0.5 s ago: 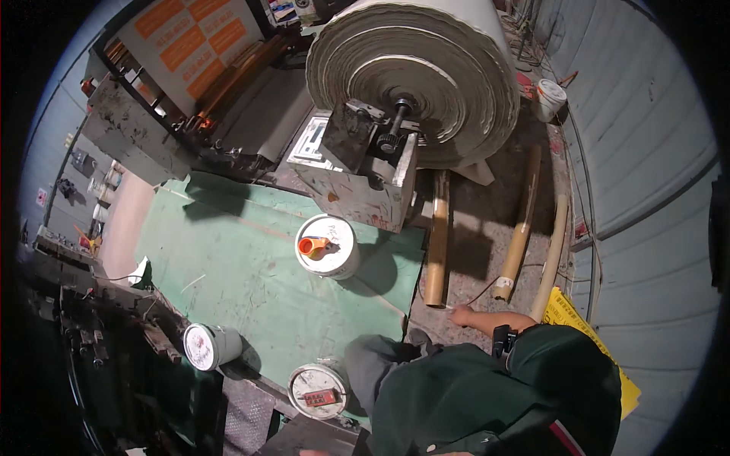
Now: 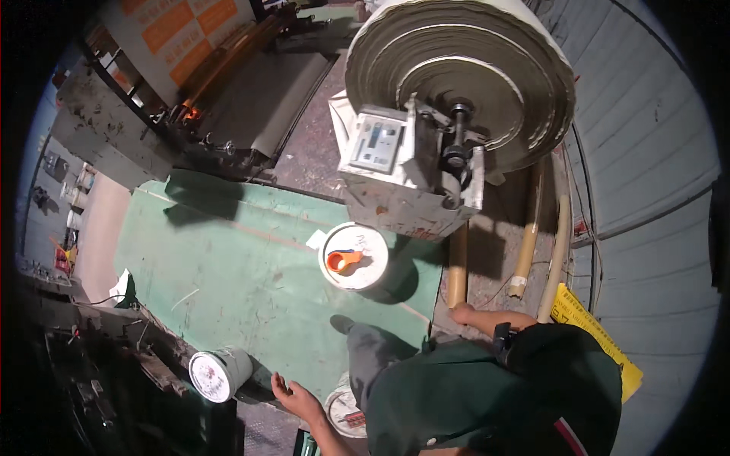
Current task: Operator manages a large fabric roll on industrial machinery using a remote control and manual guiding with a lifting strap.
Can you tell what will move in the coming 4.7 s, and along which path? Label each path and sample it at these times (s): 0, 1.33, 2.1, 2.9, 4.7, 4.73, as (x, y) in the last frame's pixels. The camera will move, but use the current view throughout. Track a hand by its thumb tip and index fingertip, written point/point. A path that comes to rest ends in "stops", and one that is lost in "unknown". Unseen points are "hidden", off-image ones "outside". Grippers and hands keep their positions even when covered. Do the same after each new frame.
orange tape dispenser: (342, 261) (342, 261) (342, 261) (343, 261) (366, 139) (367, 139)
left hand: (289, 384)/(274, 376) (203, 320)/(202, 313) (199, 189)/(202, 188) (240, 107)/(244, 106) (294, 66)/(304, 67) (295, 64)/(305, 65)
right hand: (447, 313)/(456, 319) (316, 300)/(326, 306) (300, 253)/(301, 261) (327, 249)/(334, 263) (346, 153)/(355, 151) (347, 153)/(355, 151)

